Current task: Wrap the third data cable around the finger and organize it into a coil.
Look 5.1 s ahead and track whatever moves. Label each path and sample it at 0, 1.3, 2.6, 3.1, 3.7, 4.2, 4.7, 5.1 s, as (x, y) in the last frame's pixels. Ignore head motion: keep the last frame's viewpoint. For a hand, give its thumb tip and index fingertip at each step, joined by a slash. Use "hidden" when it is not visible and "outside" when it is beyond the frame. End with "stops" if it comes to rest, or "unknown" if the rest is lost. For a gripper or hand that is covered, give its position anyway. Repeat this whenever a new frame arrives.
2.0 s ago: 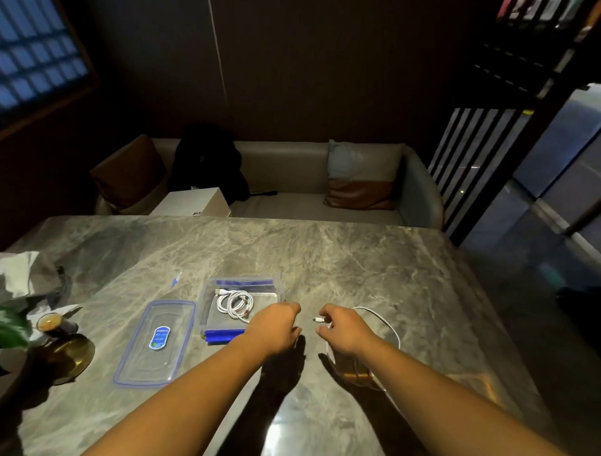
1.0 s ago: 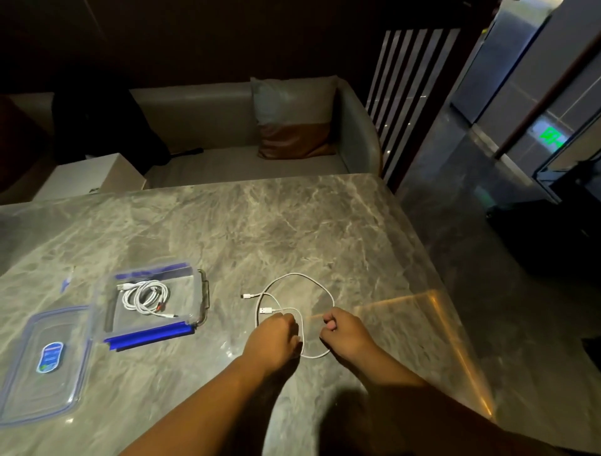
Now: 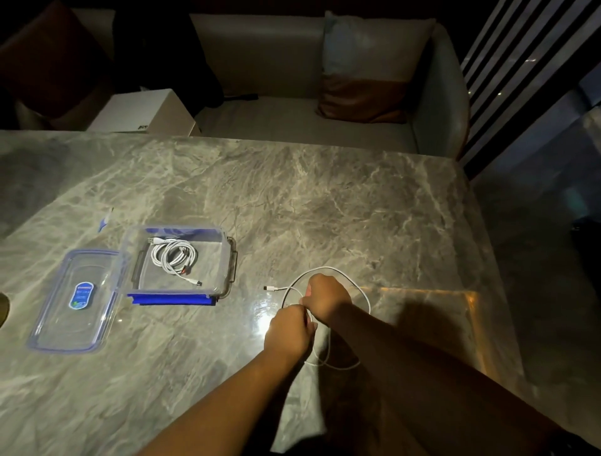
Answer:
white data cable: (322, 315) (329, 341) hidden hidden hidden hidden hidden hidden
left hand: (312, 320)/(305, 326) (306, 307)/(319, 303) (44, 204)/(61, 209) (45, 238)/(134, 216) (54, 199)/(148, 103) (80, 212)/(153, 146) (83, 314)/(203, 257) (133, 387)/(258, 350)
right hand: (302, 297)/(309, 293) (310, 306)/(315, 306) (7, 68)/(33, 83) outside (151, 242)/(133, 277) outside unknown

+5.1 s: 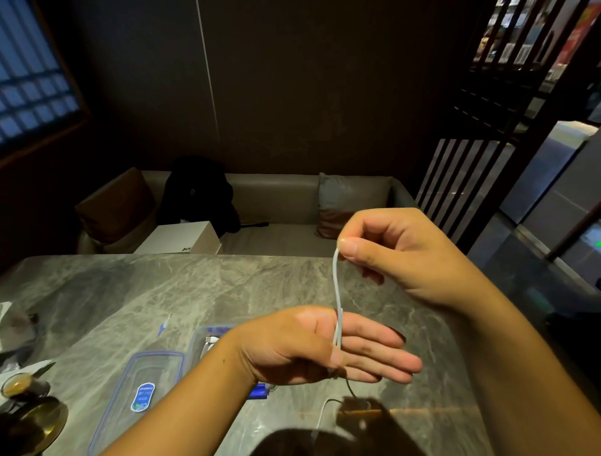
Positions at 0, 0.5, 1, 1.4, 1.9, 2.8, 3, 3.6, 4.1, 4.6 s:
white data cable: (339, 320) (339, 327) (308, 312) (291, 319) (307, 336) (323, 323) (324, 322) (323, 318) (304, 297) (306, 295)
left hand: (346, 356)/(396, 335) (363, 344)/(409, 329) (329, 300)/(369, 279) (303, 292)/(329, 270) (316, 317)/(344, 301) (347, 339)/(371, 323) (346, 334)/(368, 320) (337, 336)/(376, 314) (321, 291)/(352, 265) (317, 284)/(341, 265)
right hand: (336, 241)/(341, 259) (323, 268)/(328, 287) (305, 317)/(309, 333) (309, 379)/(301, 387) (351, 337)/(360, 350) (334, 249)/(325, 264) (339, 244)/(334, 258) (340, 257)/(332, 271) (315, 306)/(312, 305) (312, 331)/(304, 344)

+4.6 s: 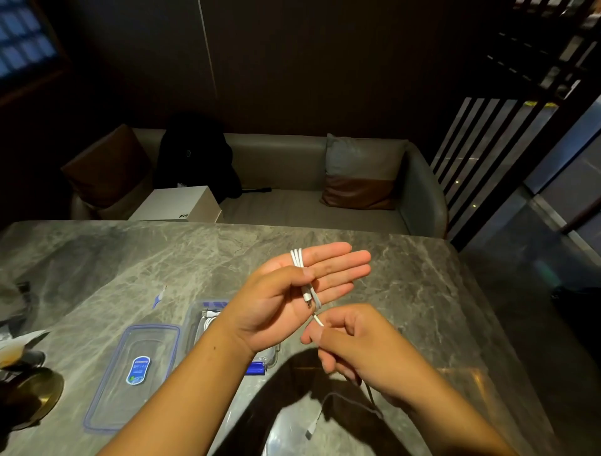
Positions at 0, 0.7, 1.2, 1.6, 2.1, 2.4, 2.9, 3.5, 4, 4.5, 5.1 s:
white data cable: (306, 287) (313, 305) (330, 316) (332, 317) (336, 323) (338, 328) (304, 301) (309, 301) (307, 320) (317, 320) (334, 328)
left hand: (320, 274)/(350, 250) (325, 293)/(347, 277) (331, 336)/(368, 298) (357, 345)/(379, 307) (359, 334)/(392, 315) (364, 337)/(397, 323) (322, 287)/(353, 267) (324, 285)/(348, 269) (324, 311)/(347, 290) (328, 330)/(362, 297) (350, 347)/(375, 323)
right hand: (311, 329)/(301, 344) (380, 301)/(365, 308) (379, 235)/(351, 254) (342, 232)/(322, 253) (357, 219)/(349, 244) (331, 259)/(326, 277) (311, 326)/(305, 347) (305, 343)/(294, 383) (342, 318)/(345, 348) (358, 285)/(351, 307) (329, 269)/(333, 285)

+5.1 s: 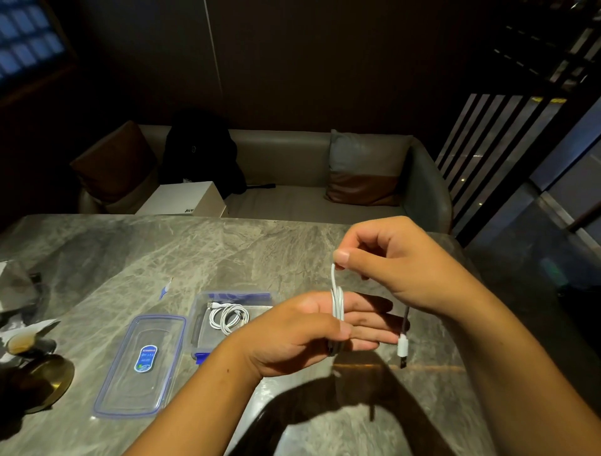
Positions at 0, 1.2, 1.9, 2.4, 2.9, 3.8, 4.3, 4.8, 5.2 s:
white data cable: (337, 312) (307, 287) (310, 300) (319, 310) (322, 321) (335, 330) (326, 323) (338, 305) (337, 312)
left hand: (352, 330)/(377, 309) (322, 267)/(352, 251) (322, 276)/(345, 264) (334, 295)/(357, 285) (340, 309)/(367, 310) (351, 351)/(385, 329) (345, 331)/(368, 321) (347, 341)/(366, 330) (337, 306)/(348, 300)
right hand: (332, 254)/(336, 269) (316, 319)/(315, 335) (327, 349)/(337, 364) (331, 339)/(342, 345) (342, 321)/(338, 319) (324, 321)/(315, 306) (319, 303)/(328, 315) (332, 306)/(331, 311) (341, 291)/(345, 311)

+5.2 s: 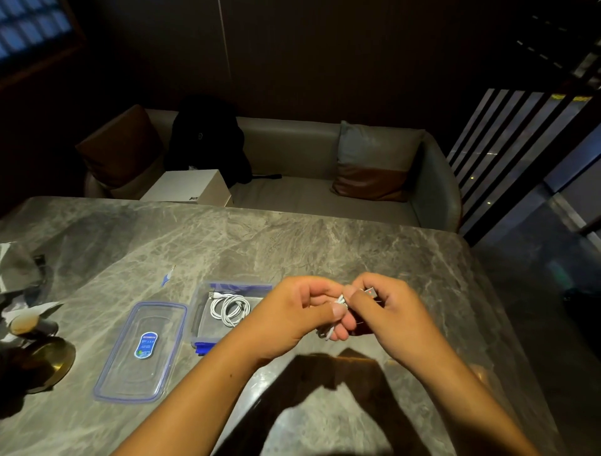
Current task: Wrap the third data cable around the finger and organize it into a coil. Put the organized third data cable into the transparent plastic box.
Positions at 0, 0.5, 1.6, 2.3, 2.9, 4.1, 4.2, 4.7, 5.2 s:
white data cable: (340, 310) (344, 291) (329, 312) (318, 305) (325, 299) (312, 296) (312, 296) (287, 300) (235, 290)
left hand: (340, 304)/(352, 299) (339, 299)/(340, 286) (317, 302)/(317, 297) (313, 298)/(314, 291) (316, 296)/(317, 289) (313, 294)/(300, 294) (312, 295)/(301, 294) (287, 311)/(284, 297) (237, 301)/(234, 288)
right hand: (346, 289)/(349, 310) (355, 280)/(338, 294) (341, 293)/(341, 293) (324, 315)/(314, 301) (330, 308)/(335, 294) (338, 300)/(339, 298) (337, 301)/(336, 303) (319, 302)/(318, 303) (266, 296)/(262, 296)

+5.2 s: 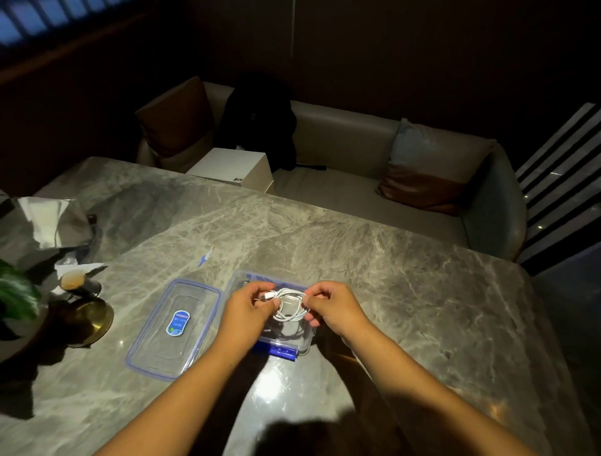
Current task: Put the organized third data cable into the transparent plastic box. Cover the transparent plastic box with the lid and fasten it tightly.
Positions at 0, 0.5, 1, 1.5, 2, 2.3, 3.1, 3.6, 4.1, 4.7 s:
white data cable: (289, 305) (275, 310) (273, 310) (272, 310) (273, 311) (275, 310) (273, 316) stops
left hand: (277, 303)/(275, 288) (268, 314)/(262, 310) (267, 316)/(258, 313) (270, 316)/(254, 311) (267, 313)/(256, 311) (267, 310)/(257, 304) (282, 338)/(279, 327) (234, 337)/(235, 313) (164, 345)/(161, 329) (154, 342)/(147, 317)
right hand: (306, 302)/(303, 302) (290, 305)/(288, 309) (288, 302)/(286, 300) (290, 302)/(287, 303) (284, 305)/(288, 300) (284, 307)/(291, 296) (297, 343)/(306, 314) (257, 347)/(263, 328) (187, 363)/(195, 355) (176, 348)/(188, 341)

